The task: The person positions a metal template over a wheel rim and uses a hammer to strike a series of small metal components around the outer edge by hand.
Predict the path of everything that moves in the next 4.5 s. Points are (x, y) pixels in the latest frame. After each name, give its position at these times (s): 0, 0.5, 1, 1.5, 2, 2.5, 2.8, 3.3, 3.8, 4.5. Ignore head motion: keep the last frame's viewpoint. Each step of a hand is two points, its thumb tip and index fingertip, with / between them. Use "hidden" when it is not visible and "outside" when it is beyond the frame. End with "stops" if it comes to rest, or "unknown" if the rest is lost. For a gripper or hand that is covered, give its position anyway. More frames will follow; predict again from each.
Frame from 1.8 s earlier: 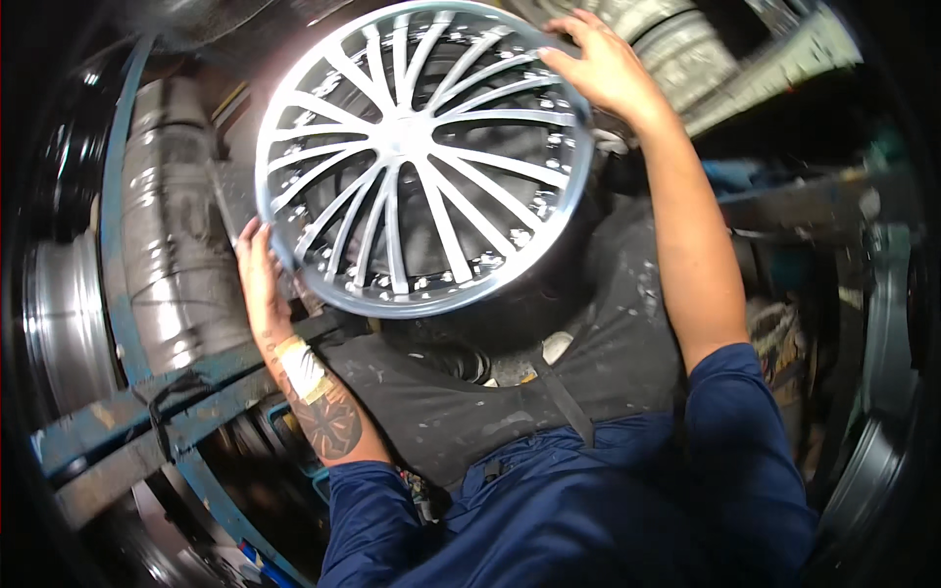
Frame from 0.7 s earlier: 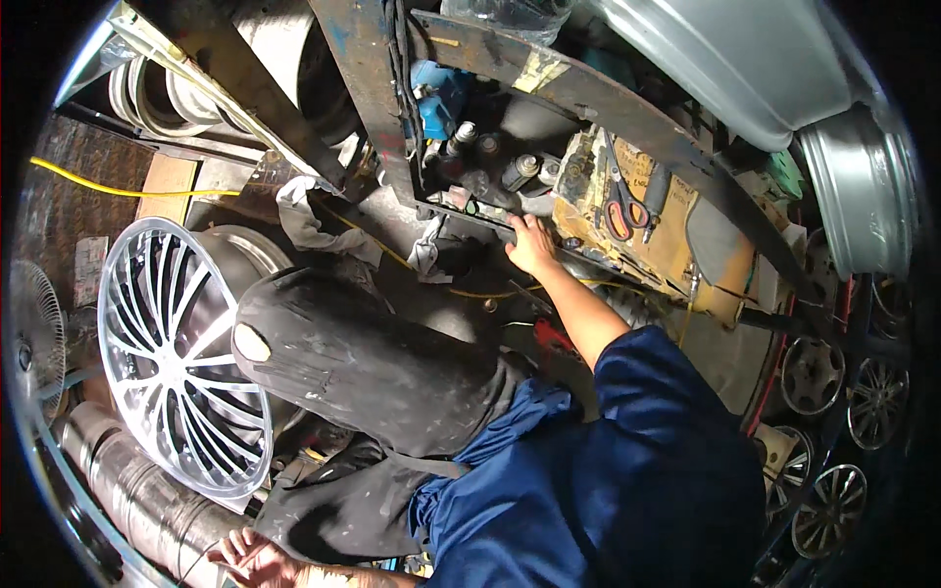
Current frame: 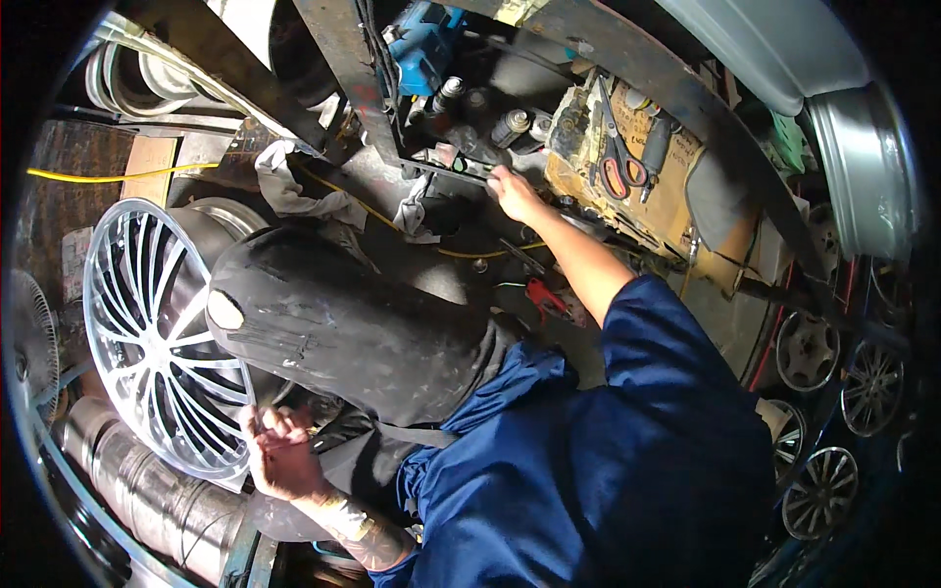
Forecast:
small steel punch: (482, 171) (400, 436) (447, 494) (412, 471) (399, 416) (406, 398) (396, 407) (402, 425) (355, 436) (194, 508)
mallet with brown and white head and black handle: hidden hidden hidden hidden hidden hidden (561, 186) (563, 196) (565, 205) (567, 277)
left hand: (255, 448)/(246, 397) (333, 418)/(339, 373) (418, 448)/(437, 456) (407, 442)/(426, 444) (399, 410)/(424, 418) (408, 390)/(433, 399) (402, 400)/(428, 402) (394, 400)/(428, 405) (354, 432)/(377, 436) (185, 515)/(181, 508)
right hand: (488, 180)/(493, 170) (408, 442)/(385, 410) (506, 244)/(513, 236) (506, 242)/(509, 236) (486, 244)/(488, 238) (536, 224)/(533, 217) (532, 201)/(530, 198) (551, 244)/(551, 232) (535, 262)/(535, 255) (531, 242)/(523, 240)

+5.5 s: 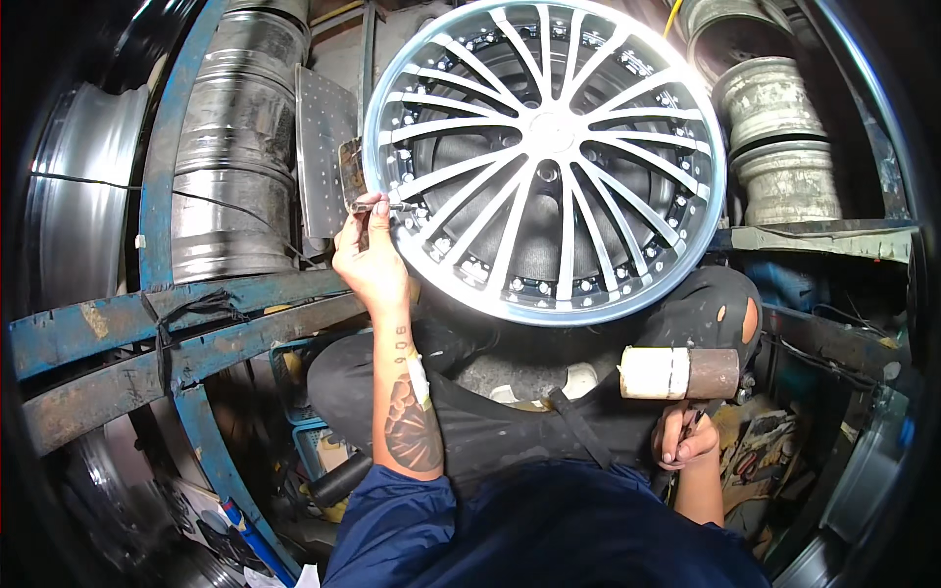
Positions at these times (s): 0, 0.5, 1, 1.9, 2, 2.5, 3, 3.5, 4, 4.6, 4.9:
small steel punch: (382, 207) (386, 202) (394, 199) (398, 195) (401, 196) (407, 210) (411, 198) (408, 210) (411, 205) (410, 190) (379, 191)
mallet with brown and white head and black handle: (687, 387) (688, 380) (683, 376) (626, 341) (583, 311) (695, 307) (581, 267) (432, 192) (440, 176) (476, 171) (626, 231)
left hand: (379, 201)/(373, 193) (402, 197)/(394, 191) (409, 199)/(398, 195) (405, 196)/(402, 187) (406, 197)/(404, 188) (411, 206)/(413, 196) (415, 199)/(410, 190) (409, 202)/(411, 194) (412, 197)/(409, 191) (409, 194)/(406, 189) (390, 190)/(391, 180)
right hand: (685, 455)/(670, 454) (688, 446)/(671, 447) (684, 441)/(666, 441) (624, 403)/(616, 405) (591, 381)/(580, 373) (631, 400)/(648, 366) (602, 380)/(601, 364) (501, 273)/(503, 252) (510, 251)/(523, 259) (562, 270)/(573, 287) (661, 354)/(635, 364)

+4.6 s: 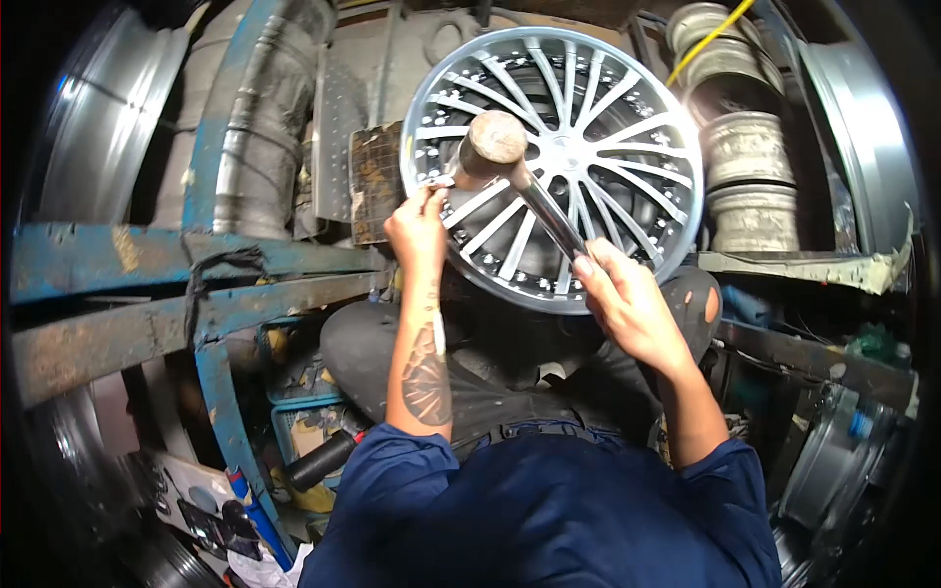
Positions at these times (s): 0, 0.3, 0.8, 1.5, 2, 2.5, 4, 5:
small steel punch: (440, 184) (413, 180) (431, 203) (445, 215) (459, 229) (447, 229) (439, 223) hidden
mallet with brown and white head and black handle: (522, 178) (630, 240) (629, 260) (592, 268) (558, 267) (531, 239) (528, 234) (531, 270)
left hand: (439, 187)/(435, 182) (424, 181)/(425, 172) (441, 206)/(439, 200) (452, 218)/(450, 209) (454, 230)/(455, 219) (450, 228)/(444, 219) (449, 226)/(444, 218) (475, 254)/(477, 252)
right hand: (582, 264)/(584, 279) (652, 332)/(628, 343) (649, 344)/(626, 356) (619, 348)/(601, 362) (594, 346)/(584, 352) (579, 329)/(573, 330) (581, 329)/(577, 326) (586, 354)/(579, 338)

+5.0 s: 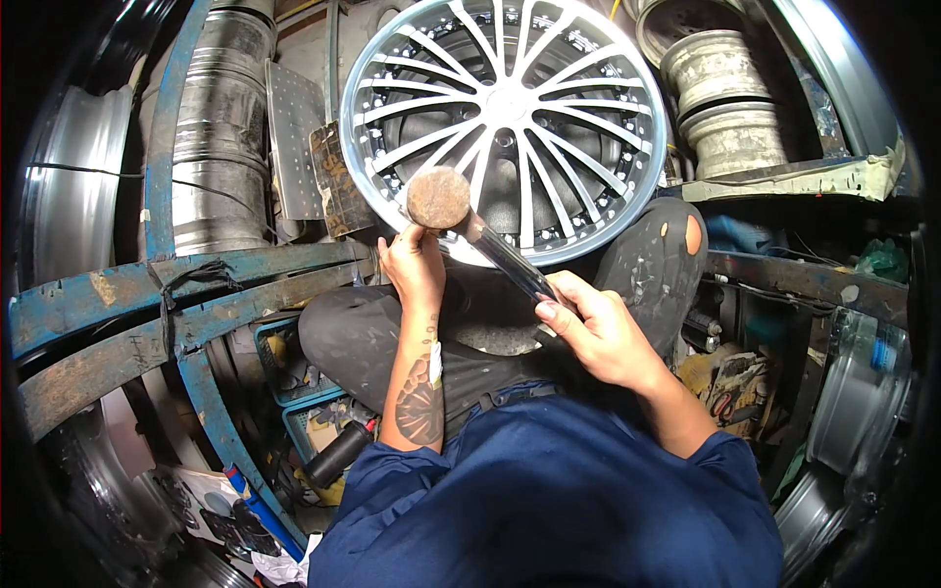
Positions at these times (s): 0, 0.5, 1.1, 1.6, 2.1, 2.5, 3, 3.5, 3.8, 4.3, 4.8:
small steel punch: hidden hidden (438, 237) (460, 238) (465, 236) (470, 234) (476, 231) (488, 235) (487, 237) stops
mallet with brown and white head and black handle: (469, 226) (469, 232) (564, 222) (547, 234) (514, 256) (516, 248) (563, 238) (564, 242) (562, 245) (560, 246) (553, 272)
left hand: (431, 223)/(433, 221) (427, 228)/(433, 225) (447, 234)/(447, 223) (467, 237)/(461, 227) (475, 240)/(472, 236) (468, 239)/(464, 233) (482, 235)/(480, 221) (493, 238)/(490, 222) (494, 239)/(490, 224) (495, 241)/(490, 229) (498, 252)/(499, 243)
right hand: (541, 304)/(538, 289) (536, 299)/(540, 294) (608, 313)/(589, 315) (596, 314)/(585, 314) (589, 321)/(588, 311) (582, 319)/(581, 310) (610, 318)/(601, 312) (611, 321)/(602, 318) (608, 323)/(597, 318) (605, 324)/(598, 320) (611, 337)/(607, 316)

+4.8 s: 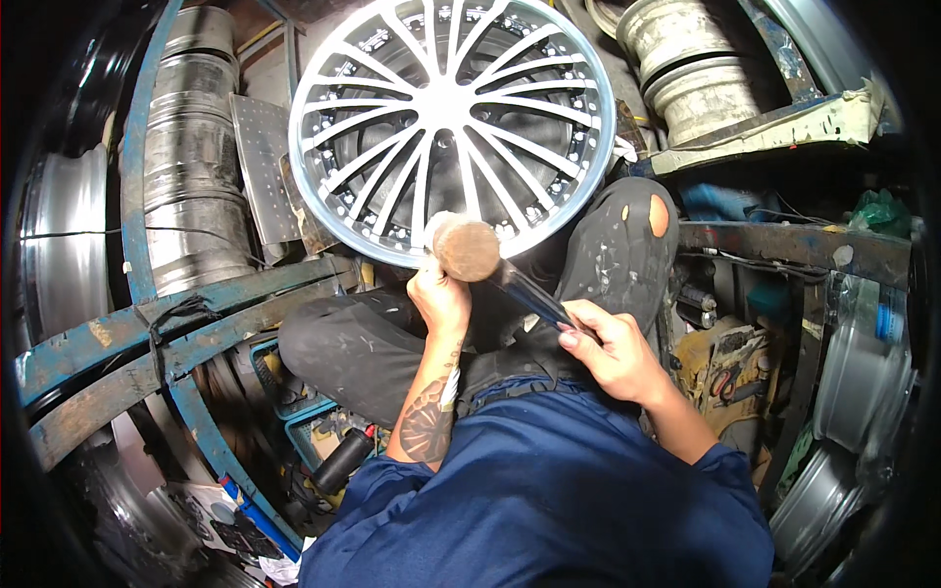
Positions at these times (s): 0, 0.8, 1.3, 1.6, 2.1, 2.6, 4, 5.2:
small steel punch: (440, 246) (439, 256) (479, 203) (488, 211) hidden hidden hidden (552, 160)
mallet with brown and white head and black handle: (494, 269) (548, 244) (591, 230) (586, 229) (557, 244) (544, 239) (603, 217) (658, 194)
left hand: (452, 254)/(452, 245) (441, 254)/(438, 237) (483, 212)/(484, 199) (495, 220)/(496, 207) (492, 223)/(496, 212) (496, 225)/(501, 213) (533, 208)/(533, 194) (551, 162)/(556, 153)
right hand: (560, 331)/(559, 308) (602, 323)/(592, 303) (627, 319)/(606, 312) (624, 319)/(603, 313) (608, 318)/(595, 307) (600, 314)/(598, 302) (650, 307)/(627, 299) (686, 283)/(656, 280)

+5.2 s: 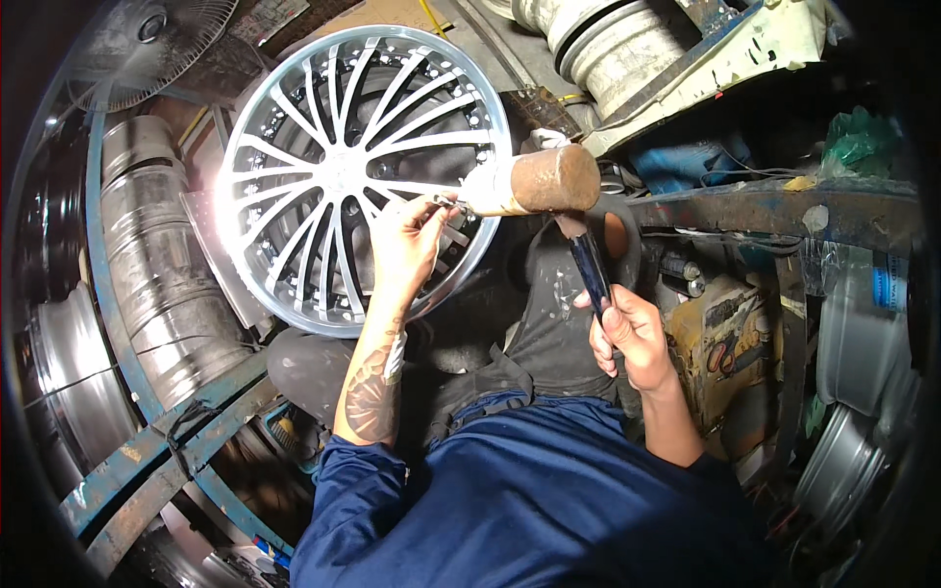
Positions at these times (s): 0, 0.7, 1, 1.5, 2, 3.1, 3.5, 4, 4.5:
small steel punch: (445, 201) hidden hidden hidden (461, 159) (478, 172) (460, 139) hidden hidden
mallet with brown and white head and black handle: (559, 207) (530, 211) (507, 228) (512, 236) (582, 176) (553, 161) (557, 163) (540, 135) (528, 135)
left hand: (445, 205)/(449, 192) (464, 218)/(460, 207) (460, 227)/(465, 214) (461, 225)/(464, 213) (463, 167)/(459, 152) (479, 180)/(480, 170) (462, 147)/(463, 131) (479, 152)/(477, 143) (474, 148)/(477, 138)
right hand: (608, 304)/(579, 302) (591, 296)/(566, 291) (575, 294)/(562, 284) (582, 297)/(569, 285) (628, 270)/(597, 268) (606, 265)/(584, 257) (606, 262)/(583, 261) (601, 238)/(579, 231) (593, 236)/(575, 229)

